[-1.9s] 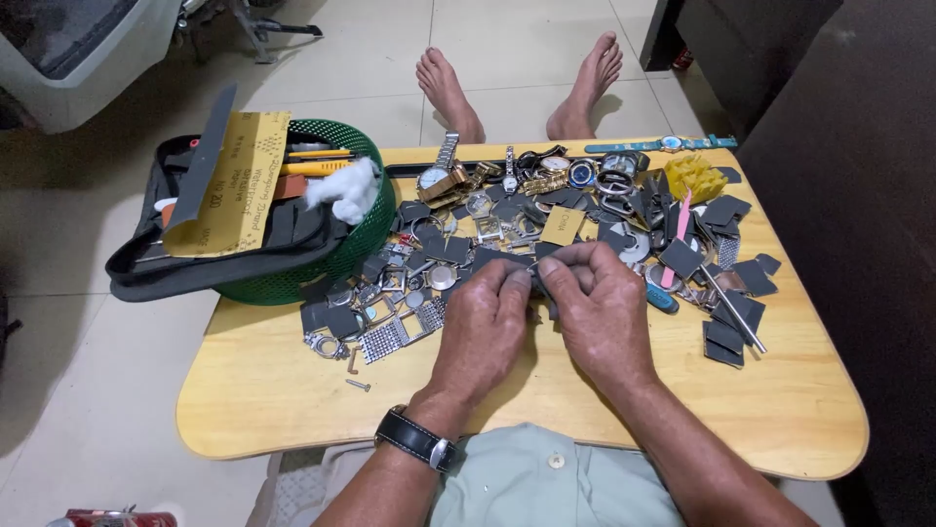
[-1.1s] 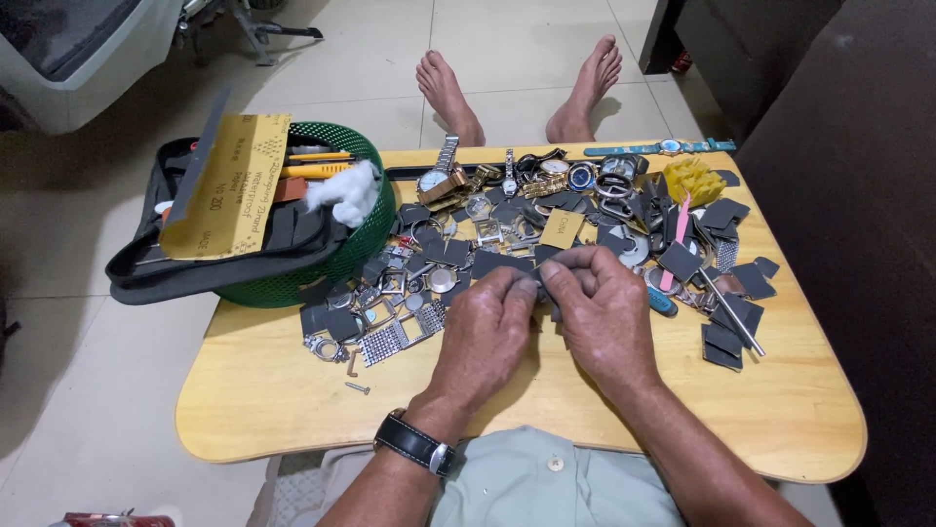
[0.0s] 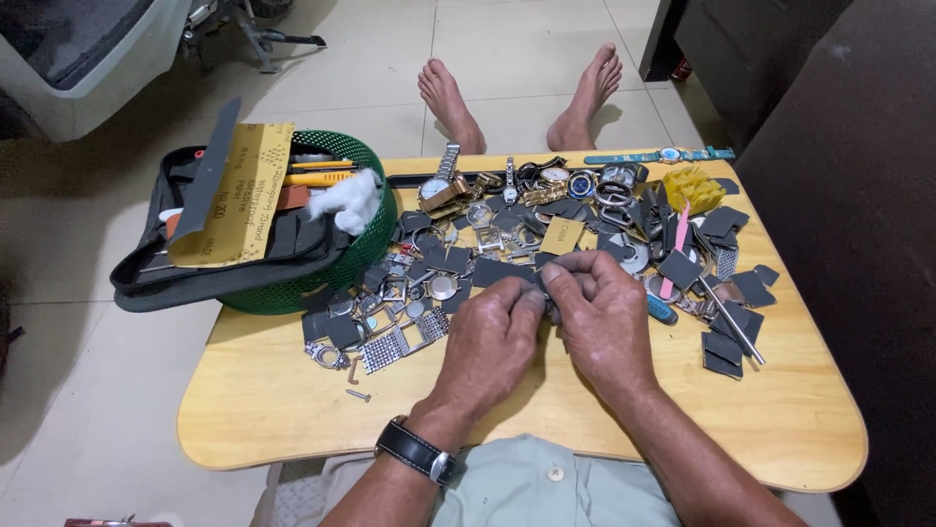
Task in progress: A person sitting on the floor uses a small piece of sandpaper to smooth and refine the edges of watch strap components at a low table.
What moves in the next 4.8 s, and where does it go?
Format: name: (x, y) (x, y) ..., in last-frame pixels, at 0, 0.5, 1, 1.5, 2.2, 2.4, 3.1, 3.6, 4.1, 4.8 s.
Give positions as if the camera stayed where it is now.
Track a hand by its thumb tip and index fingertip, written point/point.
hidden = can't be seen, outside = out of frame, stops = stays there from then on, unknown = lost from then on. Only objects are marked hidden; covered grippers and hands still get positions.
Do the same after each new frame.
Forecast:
left hand: (533, 300)/(546, 308) (517, 288)/(532, 299) (525, 295)/(542, 303) (517, 295)/(536, 300) (524, 298)/(541, 306) (518, 293)/(535, 302) (513, 287)/(533, 297) (524, 294)/(539, 305) (518, 293)/(534, 304) (527, 297)/(540, 309)

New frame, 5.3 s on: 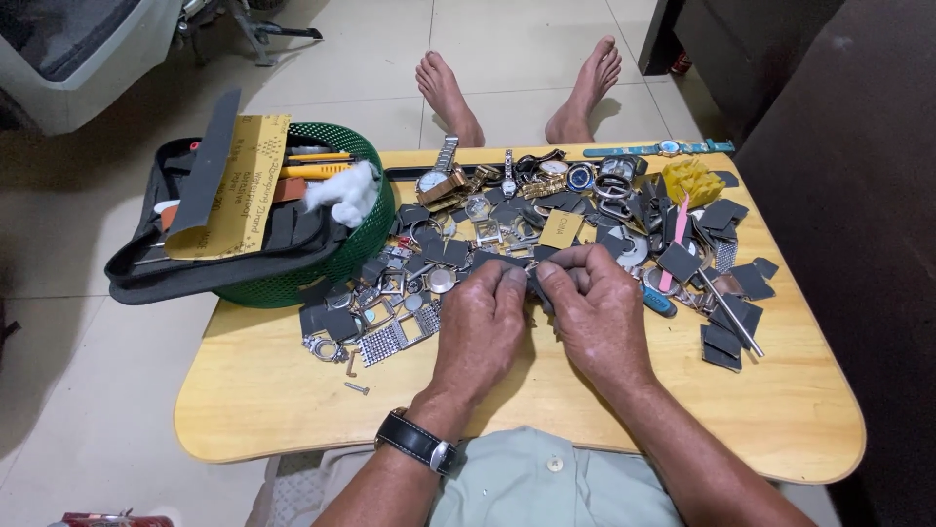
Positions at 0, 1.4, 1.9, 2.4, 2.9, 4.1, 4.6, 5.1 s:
left hand: (515, 277)/(531, 290) (510, 277)/(528, 288) (522, 286)/(538, 297) (531, 289)/(542, 301) (516, 279)/(535, 293) (521, 281)/(537, 297) (528, 285)/(542, 301) (528, 286)/(542, 301)

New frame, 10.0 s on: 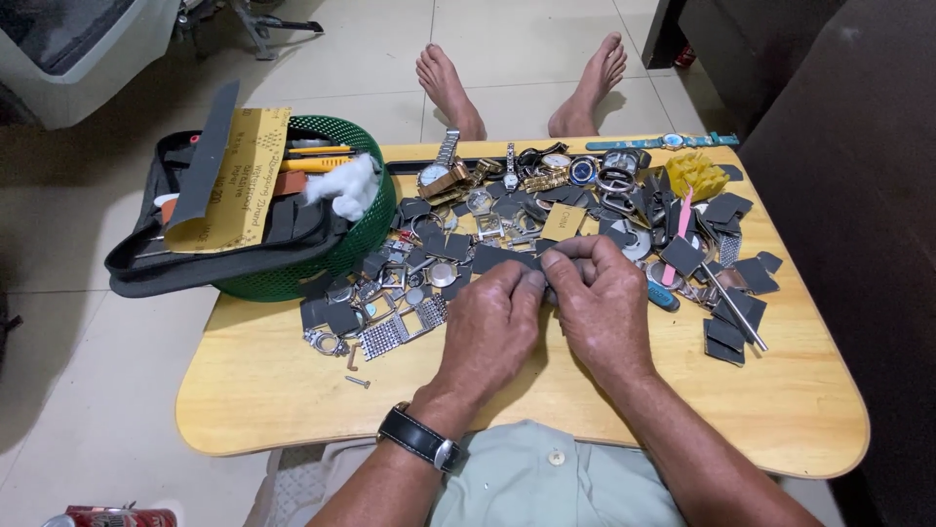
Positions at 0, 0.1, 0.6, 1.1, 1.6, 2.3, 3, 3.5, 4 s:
left hand: (533, 281)/(542, 296) (514, 271)/(531, 287) (528, 281)/(541, 298) (535, 282)/(544, 299) (539, 283)/(546, 300) (518, 269)/(531, 291) (522, 275)/(537, 295) (531, 277)/(543, 297) (535, 282)/(543, 300)

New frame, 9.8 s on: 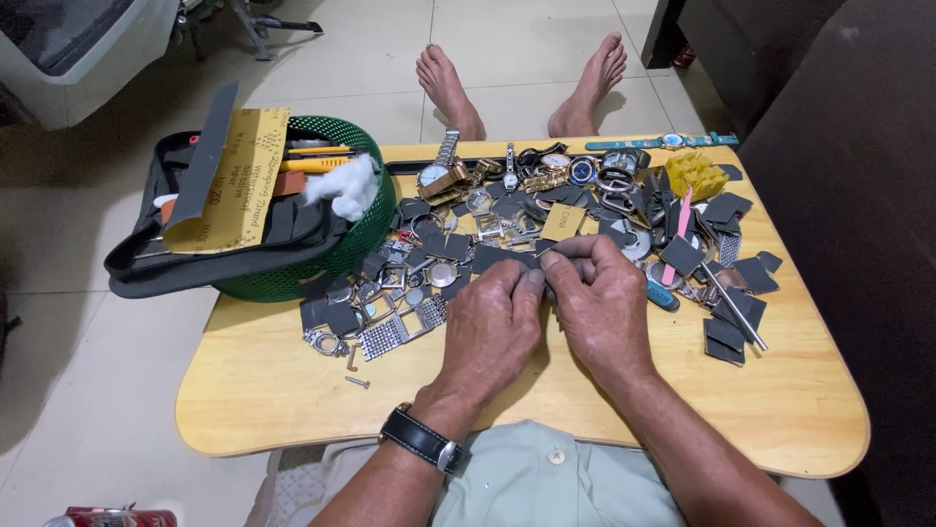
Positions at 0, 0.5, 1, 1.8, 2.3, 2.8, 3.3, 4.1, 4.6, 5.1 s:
left hand: (530, 276)/(536, 297) (513, 267)/(526, 288) (517, 268)/(532, 290) (522, 271)/(534, 291) (525, 277)/(540, 297) (526, 274)/(539, 297) (521, 273)/(533, 295) stops

